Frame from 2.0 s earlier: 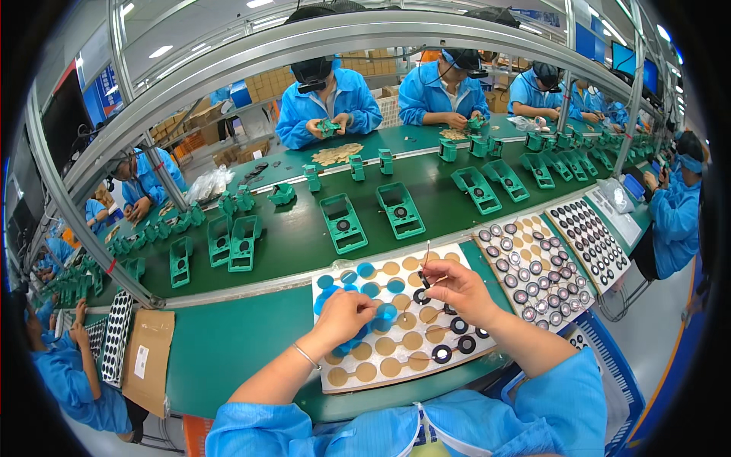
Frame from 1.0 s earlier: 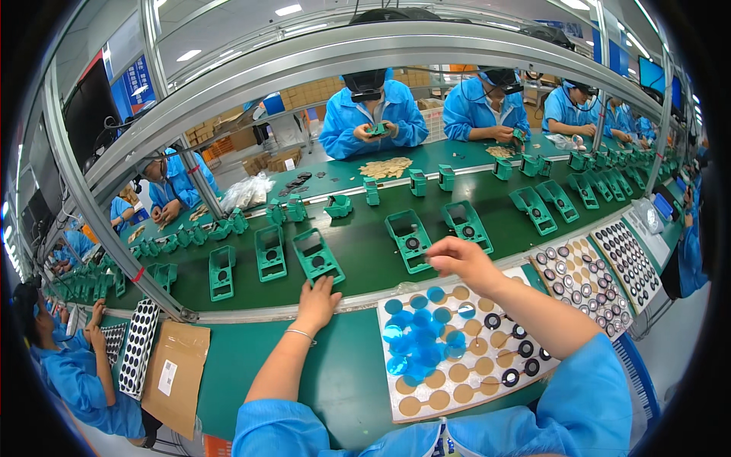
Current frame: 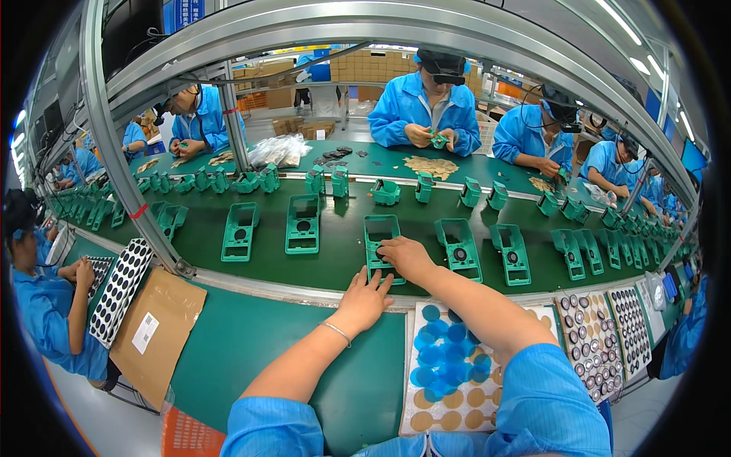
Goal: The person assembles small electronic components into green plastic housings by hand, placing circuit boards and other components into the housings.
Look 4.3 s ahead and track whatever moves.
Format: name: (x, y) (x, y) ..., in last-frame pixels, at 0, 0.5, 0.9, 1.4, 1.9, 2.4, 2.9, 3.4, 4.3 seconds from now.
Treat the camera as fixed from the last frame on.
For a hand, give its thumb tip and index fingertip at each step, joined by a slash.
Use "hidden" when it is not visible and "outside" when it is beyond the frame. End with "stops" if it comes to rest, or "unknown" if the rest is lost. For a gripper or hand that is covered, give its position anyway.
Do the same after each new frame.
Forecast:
green plastic housing: (383, 246) (387, 246) (399, 246) (409, 248) (462, 259) stops
left hand: (390, 300)/(389, 276) (393, 300)/(393, 275) (392, 281)/(391, 258) (388, 276)/(394, 260) (476, 291)/(478, 276) (517, 331)/(520, 323) (529, 334)/(533, 327) (520, 353)/(519, 349) (474, 391)/(474, 392)

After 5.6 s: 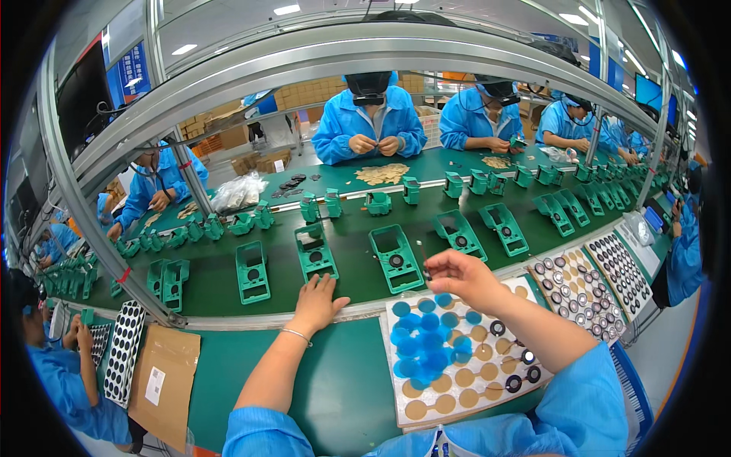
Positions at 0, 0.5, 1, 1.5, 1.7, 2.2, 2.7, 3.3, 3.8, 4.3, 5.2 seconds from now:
small round black speaker with wires: (429, 272) (331, 268) (334, 269) (358, 266) stops
small round black speaker with wires: hidden hidden hidden hidden hidden (531, 318) (508, 320) hidden hidden hidden (491, 402)
green plastic housing: (315, 254) (326, 263) (328, 263) (337, 263) (339, 261) (346, 260) (349, 259) (379, 264) stops
left hand: (345, 299)/(331, 279) (355, 321)/(350, 307) (361, 321)/(354, 305) (362, 315)/(357, 301) (348, 288)/(343, 270) (356, 286)/(342, 261) (357, 285)/(346, 262) (439, 369)/(448, 350) (451, 380)/(464, 374) (447, 404)/(453, 400) (471, 404)/(473, 404)
right hand: (431, 285)/(424, 265) (336, 273)/(331, 266) (341, 274)/(337, 272) (349, 262)/(342, 255) (379, 251)/(372, 239) (527, 304)/(521, 280) (512, 330)/(509, 322) (493, 315)/(492, 305) (472, 402)/(475, 390) (473, 423)/(472, 410) (495, 412)/(491, 390)

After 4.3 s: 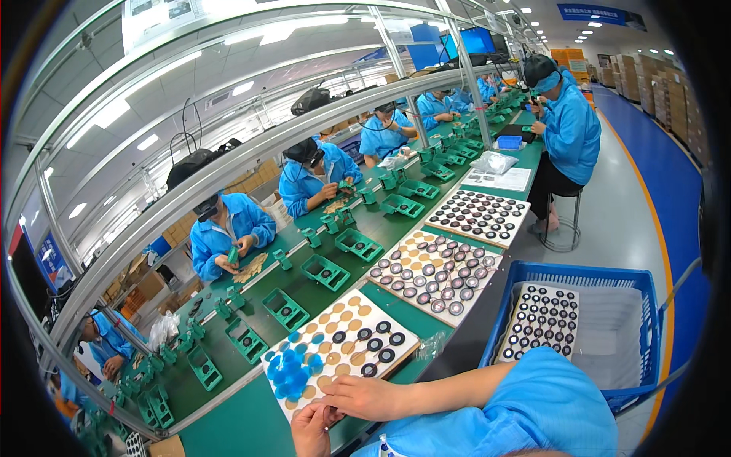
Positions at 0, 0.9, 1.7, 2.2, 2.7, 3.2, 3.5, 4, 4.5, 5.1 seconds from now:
small round black speaker with wires: hidden (335, 389) (304, 351) (229, 331) (224, 359) (226, 358) hidden hidden hidden (233, 333)
small round black speaker with wires: (339, 337) (339, 337) (339, 337) (339, 337) (339, 337) (339, 337) (339, 337) (339, 337) (339, 337) (341, 355)
green plastic housing: (204, 368) (204, 368) (204, 368) (221, 360) (223, 356) (221, 354) (218, 353) (225, 350) (231, 349) (233, 332)
left hand: (321, 404)/(330, 400) (330, 396)/(336, 397) (245, 379)/(241, 378) (252, 382)/(242, 376) (262, 385)/(250, 375) (265, 385)/(252, 373) (266, 384)/(253, 372) (250, 370)/(240, 358) (251, 362)/(242, 353) (302, 402)/(294, 383)
right hand: (342, 410)/(324, 399) (353, 396)/(334, 381) (333, 361)/(320, 347) (252, 337)/(247, 332) (237, 361)/(232, 358) (243, 361)/(240, 360) (249, 363)/(243, 361) (242, 334)/(233, 325) (367, 338)/(358, 330) (341, 348)/(337, 347)

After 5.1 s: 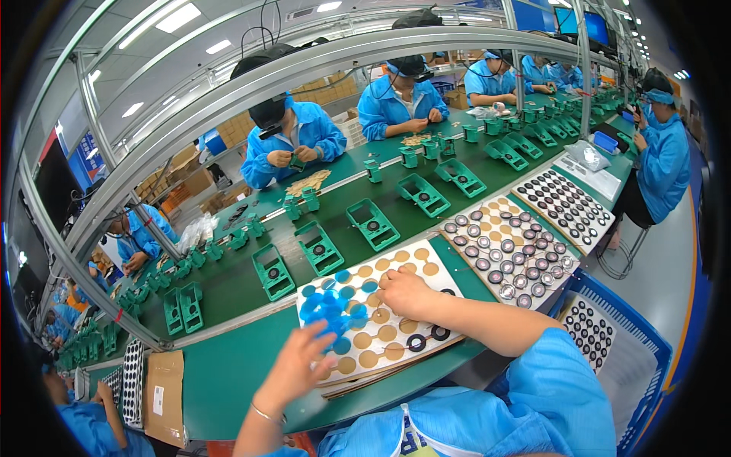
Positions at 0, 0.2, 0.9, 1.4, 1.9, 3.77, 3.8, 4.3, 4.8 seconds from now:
small round black speaker with wires: (388, 314) (387, 322) (386, 352) (392, 365) (387, 361) (433, 303) (438, 300) (457, 285) (446, 292)
left hand: (331, 356)/(331, 333) (362, 376)/(361, 357) (380, 351)/(394, 338) (382, 361)/(394, 344) (378, 368)/(384, 363) (346, 334)/(343, 333) (345, 331)/(341, 330) (413, 302)/(408, 299) (400, 303)/(396, 298)
right hand: (390, 302)/(387, 298) (385, 305)/(382, 301) (398, 360)/(391, 348) (401, 373)/(390, 356) (399, 374)/(382, 358) (438, 315)/(435, 291) (442, 311)/(439, 287) (458, 294)/(458, 272) (449, 302)/(448, 278)

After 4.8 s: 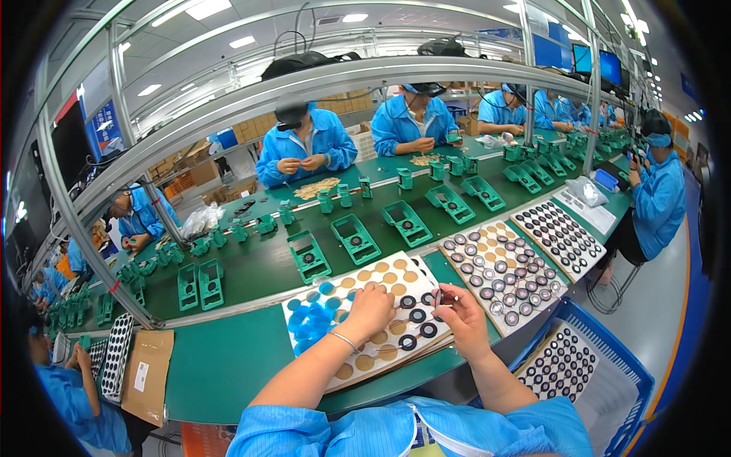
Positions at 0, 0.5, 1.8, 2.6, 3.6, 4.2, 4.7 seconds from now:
small round black speaker with wires: (437, 298) (468, 269) (278, 254) hidden (297, 265) stops
green plastic housing: (210, 284) (210, 284) (252, 271) (269, 266) (296, 262) stops
left hand: (392, 311)/(388, 305) (306, 344)/(292, 328) (277, 306)/(269, 293) (292, 307)/(285, 291) outside outside outside
right hand: (439, 311)/(441, 288) (454, 286)/(456, 273) (281, 260)/(281, 254) (285, 279)/(281, 276) (322, 379)/(301, 374) (379, 402)/(369, 400) (403, 378)/(396, 377)

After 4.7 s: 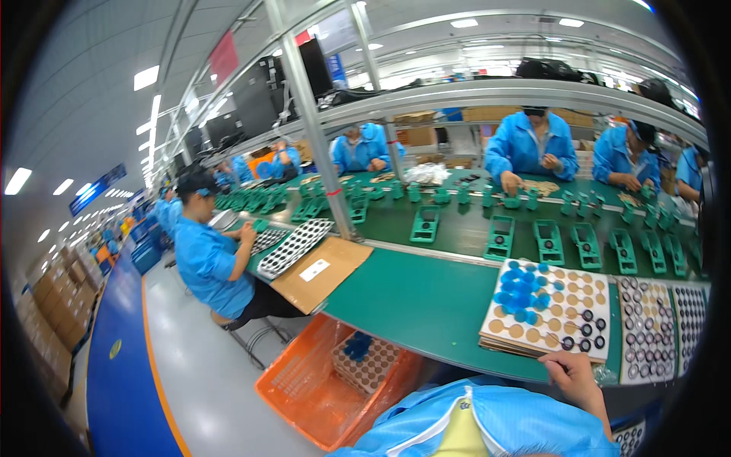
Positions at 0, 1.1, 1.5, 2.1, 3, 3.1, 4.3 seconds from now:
left hand: (321, 434)/(318, 431) (353, 373)/(353, 374) (351, 357)/(352, 357) (364, 348)/(368, 347) (547, 294)/(547, 294) (549, 294)/(549, 294) (550, 293)/(551, 299)
right hand: (549, 364)/(543, 361) (510, 287)/(503, 287) (524, 264)/(519, 265) (572, 305)/(572, 303) (568, 325)/(570, 322) (574, 317)/(577, 315) (557, 306)/(560, 282)

